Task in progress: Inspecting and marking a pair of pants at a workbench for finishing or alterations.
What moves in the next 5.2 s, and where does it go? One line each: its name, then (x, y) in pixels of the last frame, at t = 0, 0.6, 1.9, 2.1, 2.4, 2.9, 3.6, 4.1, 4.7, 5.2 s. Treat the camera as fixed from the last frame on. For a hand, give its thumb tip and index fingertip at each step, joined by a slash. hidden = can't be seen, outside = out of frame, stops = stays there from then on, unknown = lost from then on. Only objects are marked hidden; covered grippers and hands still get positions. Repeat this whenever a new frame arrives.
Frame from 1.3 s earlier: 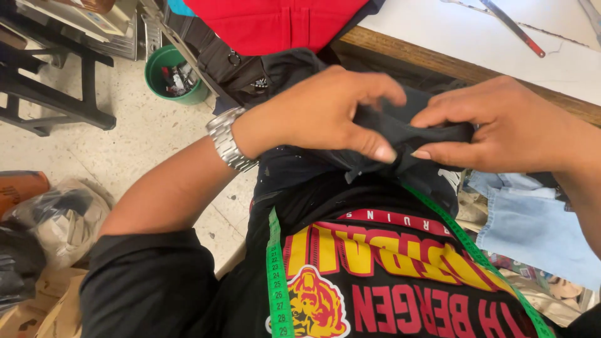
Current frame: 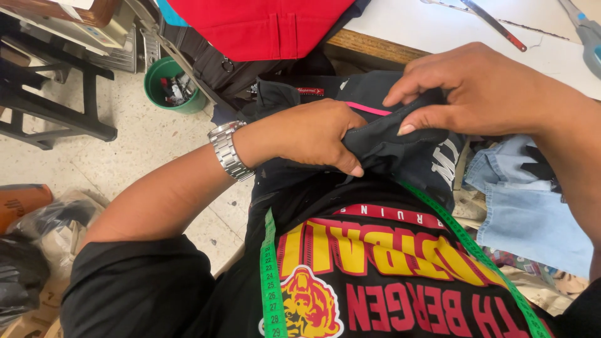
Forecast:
dark gray pants with pink trim: (376, 127) (316, 95) (312, 109) (312, 109) (309, 109) (306, 111) (311, 115) stops
thin metal blade with red end: (495, 25) (495, 25) (474, 15) (471, 28) (466, 71) (368, 152) (379, 137) stops
left hand: (355, 174)/(350, 153) (359, 117)/(349, 99) (362, 122)/(359, 118) (358, 123)/(357, 115) (352, 114)/(351, 105) (347, 111)/(347, 104) (357, 125)/(358, 121) (356, 125)/(359, 122) (356, 127)/(357, 123) (354, 129)/(358, 127)
right hand: (405, 130)/(389, 102) (368, 117)/(372, 84) (449, 56)/(481, 28) (453, 66)/(478, 43) (472, 96)/(468, 74) (371, 158)/(357, 143) (381, 147)/(377, 135) stops

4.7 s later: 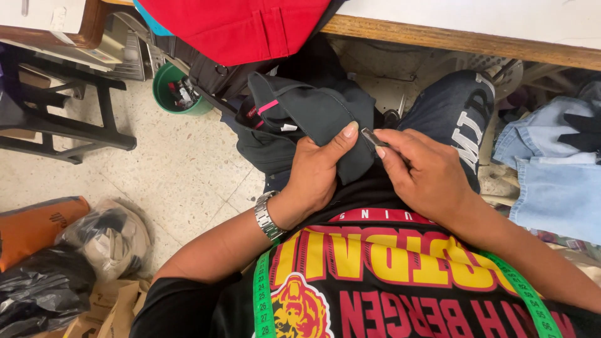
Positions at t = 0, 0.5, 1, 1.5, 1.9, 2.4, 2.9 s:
dark gray pants with pink trim: (306, 116) (306, 117) (306, 119) (309, 120) (311, 122) (318, 116) (327, 118)
thin metal blade with red end: (376, 139) (377, 138) (376, 141) (373, 144) (377, 145) (389, 166) (405, 171)
left hand: (354, 123)/(356, 118) (352, 126)/(357, 122) (355, 128)/(359, 125) (360, 133)/(363, 131) (364, 138)/(367, 135) (377, 155)/(378, 151) (385, 159)/(388, 165)
right hand: (382, 146)/(372, 133) (385, 146)/(377, 133) (386, 147)/(376, 133) (384, 150)/(373, 139) (384, 153)/(376, 145) (402, 172)/(390, 164) (416, 182)/(402, 161)

